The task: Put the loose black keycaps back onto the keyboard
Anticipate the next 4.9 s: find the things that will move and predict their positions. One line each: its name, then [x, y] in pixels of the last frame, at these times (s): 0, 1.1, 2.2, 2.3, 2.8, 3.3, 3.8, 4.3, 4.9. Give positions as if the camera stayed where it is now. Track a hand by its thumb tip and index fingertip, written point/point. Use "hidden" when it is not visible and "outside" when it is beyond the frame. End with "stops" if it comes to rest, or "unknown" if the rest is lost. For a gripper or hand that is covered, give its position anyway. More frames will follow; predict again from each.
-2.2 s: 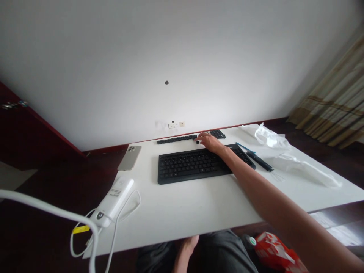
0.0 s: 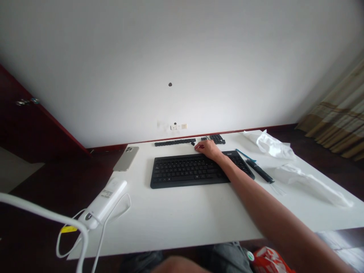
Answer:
small black keycap: [196, 149] [203, 148] [206, 162] [206, 162] hidden hidden hidden hidden hidden
left hand: [234, 266]/[229, 255] [161, 145]/[164, 150] [163, 147]/[166, 151] stops
right hand: [197, 149]/[195, 149] [204, 150]/[203, 148] [209, 162]/[205, 164] [209, 162]/[206, 164] [208, 152]/[212, 157] [207, 124]/[218, 136] [194, 137]/[205, 146] [195, 138]/[204, 146] [198, 143]/[193, 138]

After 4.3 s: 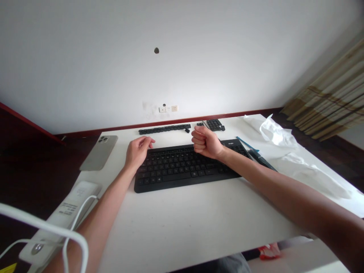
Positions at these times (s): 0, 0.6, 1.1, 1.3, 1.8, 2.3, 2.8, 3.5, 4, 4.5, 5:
small black keycap: [187, 130] [187, 130] [188, 134] [191, 137] [210, 150] [209, 154] [210, 154] [210, 154] hidden hidden hidden
right hand: [194, 126]/[206, 137] [195, 131]/[188, 124] [193, 135]/[188, 136] [193, 138]/[192, 138] [214, 152]/[211, 151] [212, 155]/[210, 154] [213, 156]/[210, 154] [211, 156]/[211, 154] [211, 153]/[209, 152] [201, 121]/[213, 133] [200, 120]/[214, 131]

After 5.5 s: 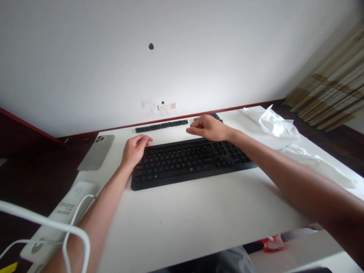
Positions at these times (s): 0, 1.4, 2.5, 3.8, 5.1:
small black keycap: hidden hidden hidden [203, 138] [205, 147]
right hand: [188, 129]/[208, 128] [185, 133]/[184, 134] [189, 127]/[182, 121] [205, 143]/[204, 140] [206, 146]/[204, 145]

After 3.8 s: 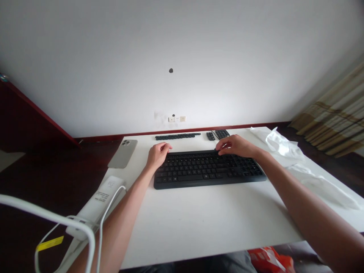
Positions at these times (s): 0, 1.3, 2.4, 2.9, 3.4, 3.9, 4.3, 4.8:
small black keycap: [217, 150] [218, 157] [218, 159] hidden hidden hidden hidden hidden
right hand: [219, 154]/[217, 152] [220, 157]/[217, 156] [220, 158]/[217, 157] [218, 151]/[219, 150] [226, 112]/[234, 126] [205, 132]/[215, 141] [209, 132]/[217, 142] [201, 141]/[202, 147]

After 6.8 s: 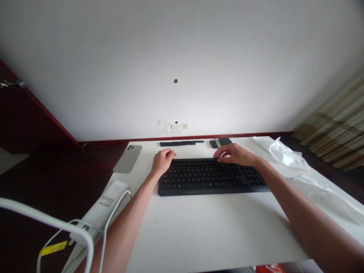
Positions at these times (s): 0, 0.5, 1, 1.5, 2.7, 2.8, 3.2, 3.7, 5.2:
right hand: [218, 161]/[215, 159] [219, 165]/[214, 164] [219, 165]/[215, 165] [219, 166]/[215, 166] [225, 135]/[234, 144] [236, 116]/[244, 130] [206, 138]/[217, 145] [203, 144]/[214, 151] [200, 148]/[196, 143]

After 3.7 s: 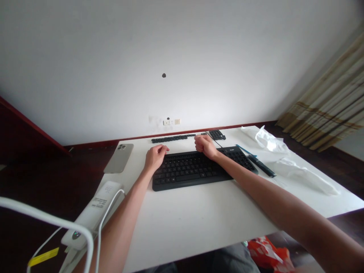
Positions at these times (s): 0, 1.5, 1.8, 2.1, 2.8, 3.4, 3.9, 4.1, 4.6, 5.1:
small black keycap: hidden [186, 139] [186, 140] [188, 142] [188, 142] [200, 145] [204, 156] stops
right hand: [194, 137]/[204, 143] [192, 142]/[188, 138] [191, 143]/[188, 139] [190, 143]/[189, 142] [190, 142]/[188, 141] [202, 145]/[198, 145] [206, 158]/[203, 156] stops

